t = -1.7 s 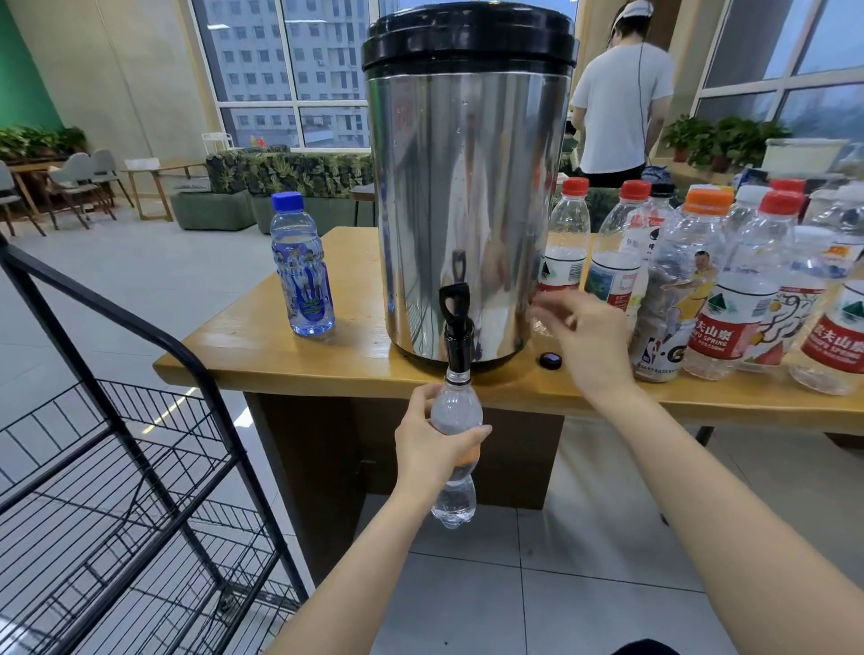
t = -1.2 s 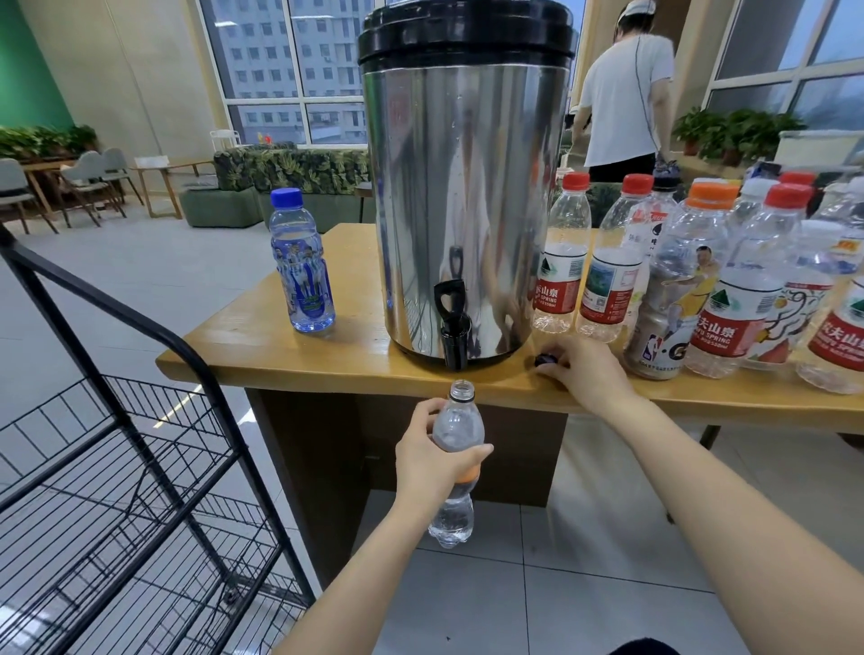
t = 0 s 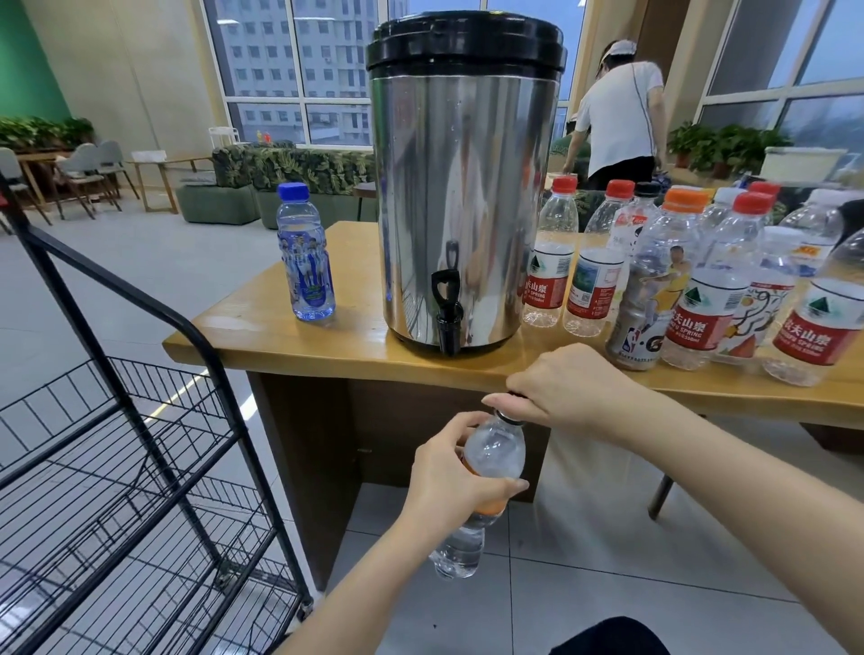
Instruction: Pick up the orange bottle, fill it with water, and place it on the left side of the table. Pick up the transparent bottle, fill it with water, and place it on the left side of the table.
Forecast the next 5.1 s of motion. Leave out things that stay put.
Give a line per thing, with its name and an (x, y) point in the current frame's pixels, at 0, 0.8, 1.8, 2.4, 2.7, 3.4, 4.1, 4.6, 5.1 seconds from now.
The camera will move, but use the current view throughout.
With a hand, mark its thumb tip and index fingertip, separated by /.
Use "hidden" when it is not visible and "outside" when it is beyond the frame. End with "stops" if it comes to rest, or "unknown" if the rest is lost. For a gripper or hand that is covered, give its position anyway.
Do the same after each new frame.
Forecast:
clear bottle with orange label: (479, 497) (479, 490) (431, 507) (376, 486) (308, 361) (344, 247) stops
black bottle cap: (509, 415) (514, 403) (465, 423) (382, 385) (294, 252) (335, 166) stops
transparent Gatorade bottle: (656, 284) (656, 284) (656, 284) (656, 284) (656, 284) (656, 284) (656, 284) (656, 284) (632, 287)
orange bottle cap: (684, 199) (684, 199) (684, 199) (684, 199) (684, 199) (684, 199) (684, 199) (684, 199) (651, 205)
left hand: (529, 482)/(495, 416) (530, 482)/(499, 415) (487, 491)/(459, 423) (424, 457)/(388, 402) (350, 322)/(304, 280) (330, 291)/(295, 260) (320, 298)/(296, 275) (572, 347)/(568, 335) (659, 316)/(593, 283)
right hand: (489, 407)/(525, 406) (498, 423)/(525, 404) (449, 386)/(466, 396) (411, 361)/(426, 405) (302, 443)/(329, 354) (338, 281)/(368, 249) (322, 321)/(334, 256) (640, 349)/(679, 311) (646, 359)/(664, 311)

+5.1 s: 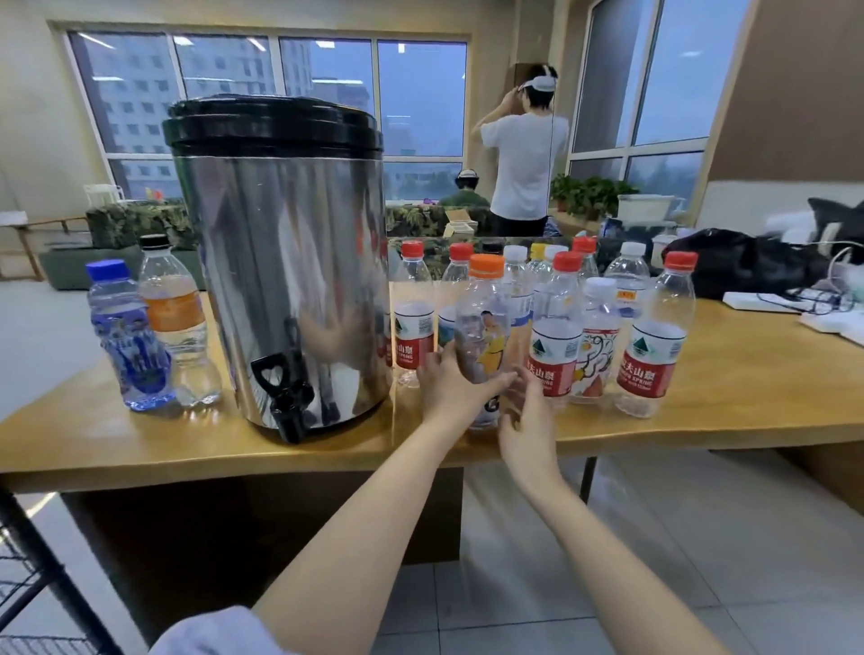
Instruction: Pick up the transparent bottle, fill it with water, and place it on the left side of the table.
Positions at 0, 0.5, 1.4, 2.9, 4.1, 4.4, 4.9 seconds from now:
transparent Gatorade bottle: (483, 343) (358, 514) (292, 576) (295, 523) stops
orange bottle cap: (486, 266) (466, 455) (445, 408) (421, 425) stops
black dispenser tap lever: (271, 373) (271, 373) (271, 373) (281, 404) (295, 402) stops
left hand: (509, 371)/(452, 341) (386, 565)/(362, 461) (329, 568)/(307, 545) (331, 517)/(303, 488) stops
right hand: (502, 415)/(512, 365) (423, 382)/(472, 439) (438, 419)/(433, 398) (281, 426)/(279, 415) (311, 415)/(307, 398) stops

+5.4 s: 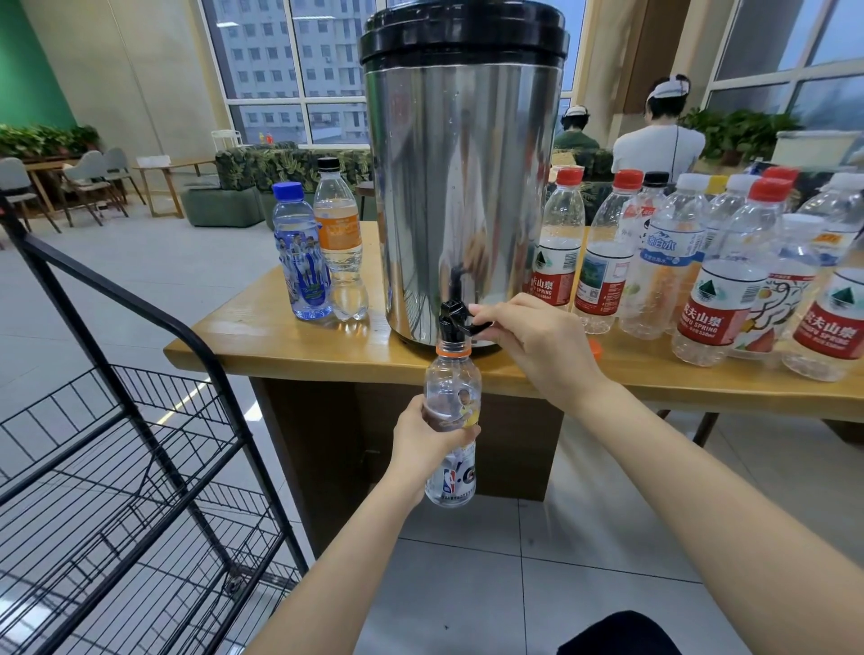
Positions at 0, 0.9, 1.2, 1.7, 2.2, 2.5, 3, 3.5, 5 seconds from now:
left hand: (477, 429)/(449, 399) (478, 428)/(448, 398) (478, 428)/(447, 399) (479, 428)/(447, 398) (480, 427)/(447, 397) (479, 427)/(449, 397) (479, 427)/(449, 397) (480, 427)/(437, 378) (482, 428)/(438, 380)

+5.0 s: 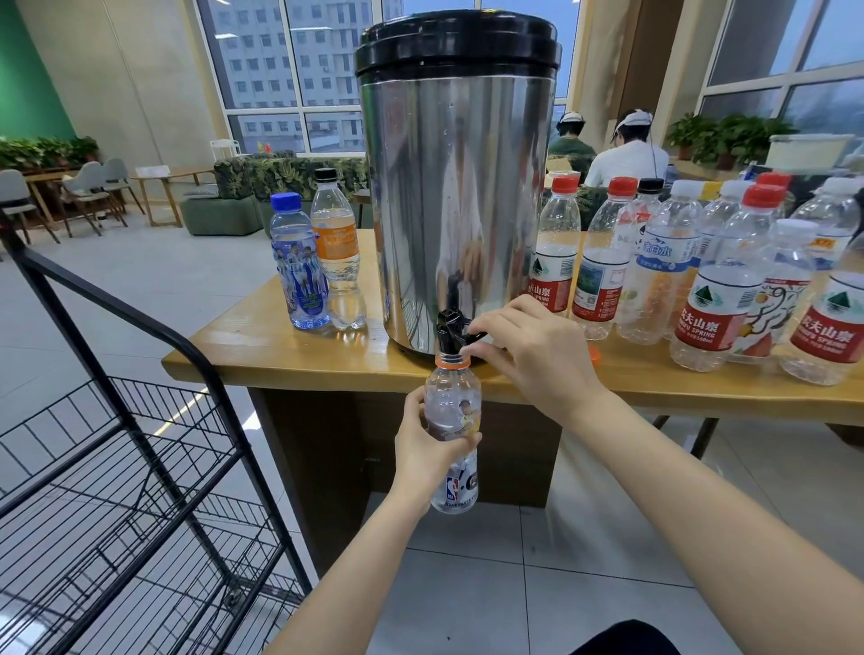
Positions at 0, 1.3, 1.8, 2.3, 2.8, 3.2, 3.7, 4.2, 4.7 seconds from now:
transparent Gatorade bottle: (452, 435) (450, 430) (462, 450) (493, 475) (492, 493) (503, 509) (490, 511) (358, 478) (224, 268)
orange bottle cap: (594, 357) hidden (582, 355) (521, 391) (518, 409) (534, 410) (448, 397) (367, 384) (207, 187)
black dispenser tap lever: (464, 331) (445, 295) stops
left hand: (481, 436)/(437, 388) (478, 436)/(438, 387) (488, 462)/(450, 408) (517, 495)/(486, 426) (519, 514)/(489, 439) (525, 531)/(507, 445) (524, 529)/(497, 445) (399, 484)/(367, 412) (255, 265)/(209, 242)
right hand: (468, 343)/(477, 330) (451, 284)/(447, 268) (566, 361)/(572, 340) (522, 401)/(492, 376) (519, 416)/(487, 391) (500, 414)/(532, 404) (484, 388)/(538, 417) (345, 362)/(396, 379) (317, 333)/(343, 294)

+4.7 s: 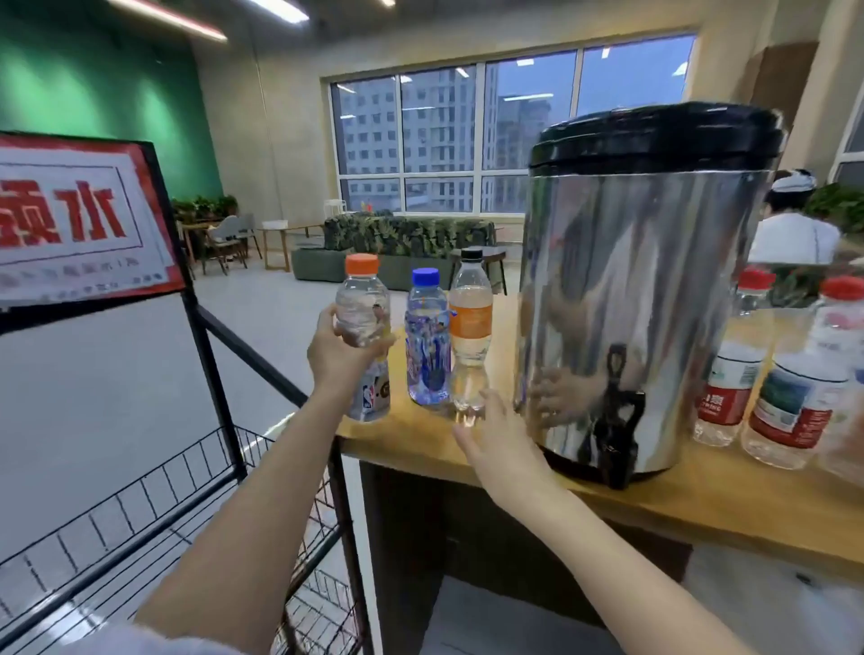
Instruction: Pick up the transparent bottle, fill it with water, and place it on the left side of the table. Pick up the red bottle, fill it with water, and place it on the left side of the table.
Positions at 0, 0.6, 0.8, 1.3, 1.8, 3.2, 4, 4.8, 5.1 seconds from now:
transparent Gatorade bottle: (365, 340) (383, 331) stops
orange bottle cap: (362, 263) (377, 264) stops
red-label water bottle: (803, 378) (803, 378) (803, 378) (803, 378) (803, 378) (675, 601) outside (622, 645) (584, 604)
red bottle cap: (842, 288) (842, 288) (842, 288) (842, 288) (842, 288) (849, 549) (841, 626) (841, 516) (849, 531)
left hand: (395, 340)/(353, 313) (431, 369)/(356, 334) (432, 368)/(361, 333) (432, 377)/(379, 354) (813, 400)/(789, 370) (783, 653)/(751, 534) outside/(727, 649) (684, 632)/(636, 571) (639, 596)/(585, 539)
right hand: (453, 422)/(480, 379) (448, 398)/(498, 351) (449, 393)/(501, 349) (431, 424)/(473, 360) (806, 472)/(829, 400) (834, 481)/(797, 463) (725, 556)/(729, 579) (760, 495)/(763, 483) (756, 467)/(767, 447)

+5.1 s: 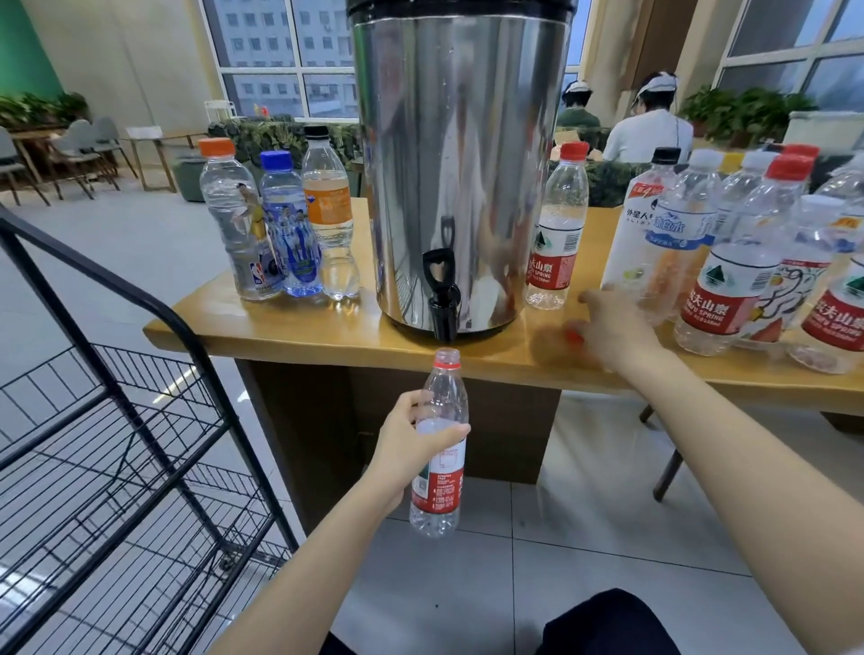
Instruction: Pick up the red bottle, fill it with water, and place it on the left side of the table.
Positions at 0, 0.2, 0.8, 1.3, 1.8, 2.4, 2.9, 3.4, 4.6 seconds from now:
red-label water bottle: (440, 446) (440, 430) (444, 420) stops
black dispenser tap lever: (439, 267) (439, 267) (438, 279) (448, 303) (458, 302) stops
left hand: (467, 425)/(434, 393) (466, 413)/(431, 376) (470, 404)/(431, 369) (473, 404)/(429, 369) (470, 406)/(429, 368) (471, 405)/(428, 368) (470, 404)/(428, 367) (470, 406)/(427, 367) (474, 401)/(433, 362)
right hand: (565, 317)/(578, 302) (496, 254)/(489, 238) (442, 264)/(435, 256) (457, 329)/(443, 311) (481, 312)/(471, 302) (464, 314)/(475, 302) stops

